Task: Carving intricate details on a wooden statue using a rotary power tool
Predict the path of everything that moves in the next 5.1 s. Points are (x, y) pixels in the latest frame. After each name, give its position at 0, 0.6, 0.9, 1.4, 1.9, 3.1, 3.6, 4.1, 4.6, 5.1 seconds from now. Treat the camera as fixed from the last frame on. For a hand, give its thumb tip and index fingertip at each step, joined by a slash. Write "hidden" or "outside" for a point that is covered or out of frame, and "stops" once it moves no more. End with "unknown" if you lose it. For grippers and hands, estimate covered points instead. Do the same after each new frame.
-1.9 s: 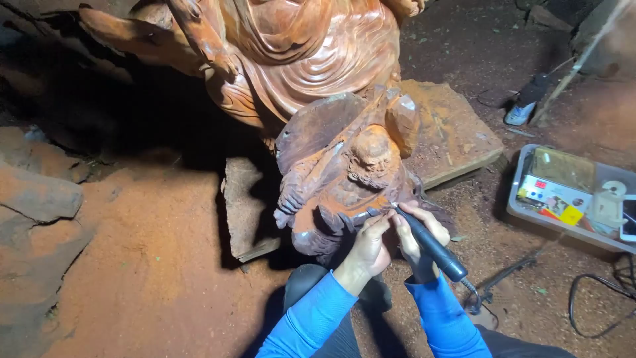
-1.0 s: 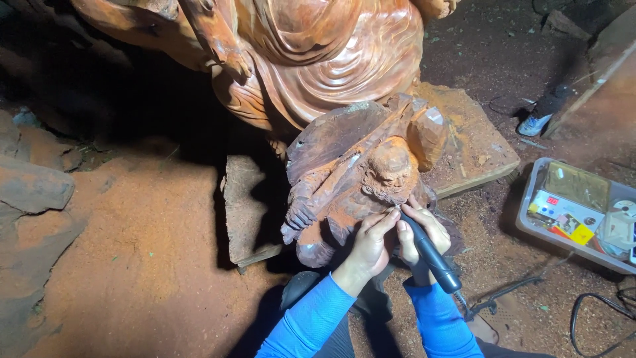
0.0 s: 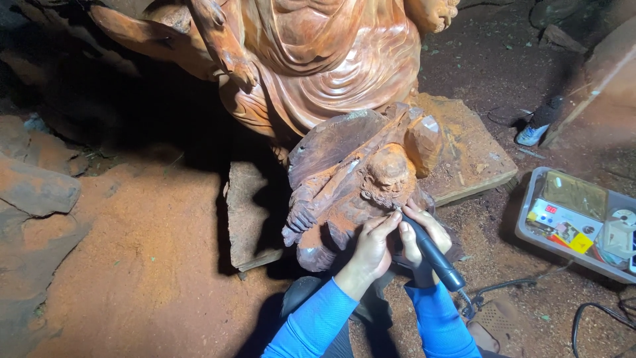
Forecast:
black corded rotary carving tool: (431, 253) (421, 263) (417, 256) (419, 256) (418, 256) (430, 262) (419, 256) (425, 258) (427, 257) (432, 256)

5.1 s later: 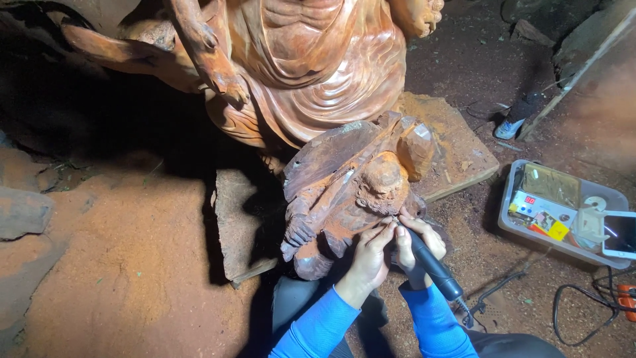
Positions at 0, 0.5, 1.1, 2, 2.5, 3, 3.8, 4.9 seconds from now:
black corded rotary carving tool: (430, 262) (417, 266) (434, 260) (438, 258) (448, 254) (449, 264) (427, 263) (438, 261)
left hand: (394, 223)/(402, 228) (388, 219)/(393, 228) (397, 218)/(404, 226) (406, 217)/(415, 221) (410, 218)/(418, 221) (416, 223)/(424, 226) (390, 224)/(398, 228) (400, 226)/(407, 226)
right hand: (402, 228)/(403, 216) (394, 227)/(398, 219) (406, 224)/(409, 215) (408, 220)/(411, 214) (419, 218)/(414, 215) (420, 226)/(417, 220) (400, 230)/(401, 222) (411, 227)/(408, 219)

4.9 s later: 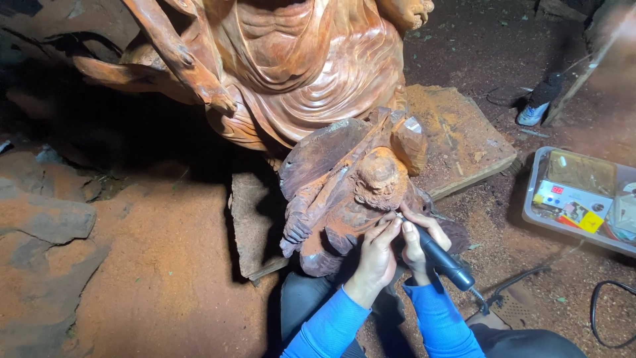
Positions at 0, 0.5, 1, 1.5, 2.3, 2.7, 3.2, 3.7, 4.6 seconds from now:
black corded rotary carving tool: (438, 255) (429, 271) (404, 265) (384, 261) (387, 263) (393, 263) (400, 260) stops
left hand: (400, 220)/(407, 220) (401, 233)/(409, 228) (376, 225)/(386, 225) (365, 209)/(374, 219) (367, 213)/(373, 223) (372, 214)/(379, 222) (376, 217)/(384, 223) stops
right hand: (408, 220)/(407, 213) (404, 263)/(419, 226) (379, 252)/(378, 227) (365, 242)/(366, 220) (370, 244)/(371, 222) (374, 244)/(374, 222) (377, 244)/(377, 222) stops

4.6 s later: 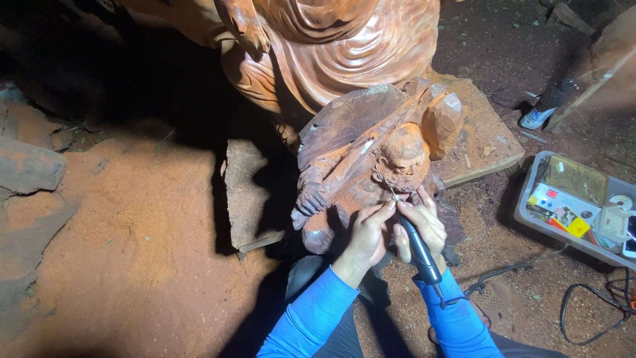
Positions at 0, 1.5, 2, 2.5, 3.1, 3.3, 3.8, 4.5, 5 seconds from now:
black corded rotary carving tool: (417, 247) (418, 245) (420, 247) (424, 249) (485, 254) (526, 267) (565, 297) (458, 279) (448, 251)
left hand: (399, 195)/(407, 203) (400, 202)/(409, 205) (405, 203)/(414, 205) (406, 208)/(415, 210) (409, 263)/(415, 254) (350, 301)/(355, 284) (256, 296)/(265, 280) (441, 231)/(455, 235) (416, 208)/(422, 205)
right hand: (397, 227)/(399, 204) (399, 228)/(402, 205) (402, 229)/(406, 207) (406, 231)/(410, 208) (478, 239)/(484, 215) (526, 248)/(516, 225) (559, 265)/(548, 231) (439, 248)/(457, 227) (426, 223)/(426, 209)

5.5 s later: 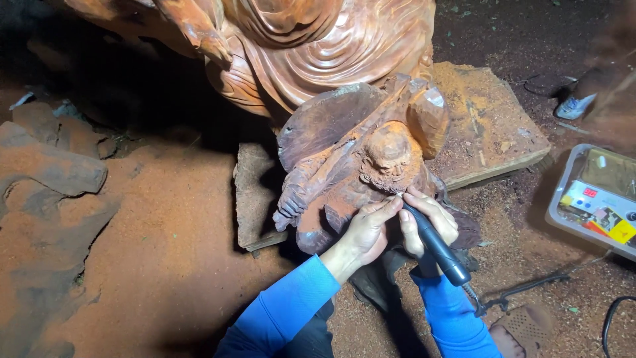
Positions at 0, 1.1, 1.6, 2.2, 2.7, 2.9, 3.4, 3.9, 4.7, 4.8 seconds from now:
black corded rotary carving tool: (435, 244) (461, 215) (452, 227) (450, 226) (453, 224) (457, 217) (470, 210) stops
left hand: (398, 199)/(407, 203) (410, 187)/(416, 186) (408, 194)/(414, 190) (408, 193)/(413, 190) (408, 192)/(412, 189) (410, 189)/(415, 188) (419, 191)/(421, 188) (412, 189)/(416, 193) stops
right hand: (402, 210)/(407, 197) (419, 193)/(418, 182) (416, 199)/(417, 187) (411, 199)/(415, 187) (411, 199)/(414, 187) (415, 196)/(415, 185) (428, 196)/(421, 182) (423, 192)/(420, 180) stops

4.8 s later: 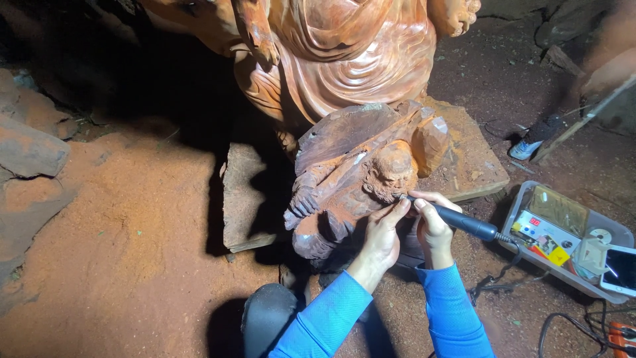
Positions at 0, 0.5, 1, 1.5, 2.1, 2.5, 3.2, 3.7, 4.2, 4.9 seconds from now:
black corded rotary carving tool: (456, 219) (459, 214) (461, 214) (457, 217) (458, 219) (432, 258) (427, 242) (419, 242) (410, 242) (404, 242)
left hand: (409, 196)/(413, 201) (412, 197)/(414, 201) (416, 197)/(418, 202) (411, 197)/(413, 201) (415, 200)/(416, 200) (427, 211)/(423, 215) (409, 204)/(414, 211) (414, 198)/(416, 208) (408, 199)/(403, 210) (406, 197)/(400, 207)
right hand: (419, 201)/(416, 191) (422, 200)/(415, 190) (424, 200)/(417, 192) (420, 202)/(416, 191) (423, 201)/(418, 192) (423, 241)/(437, 216) (416, 222)/(423, 202) (406, 220)/(416, 201) (401, 219)/(414, 200) (395, 220)/(413, 200)

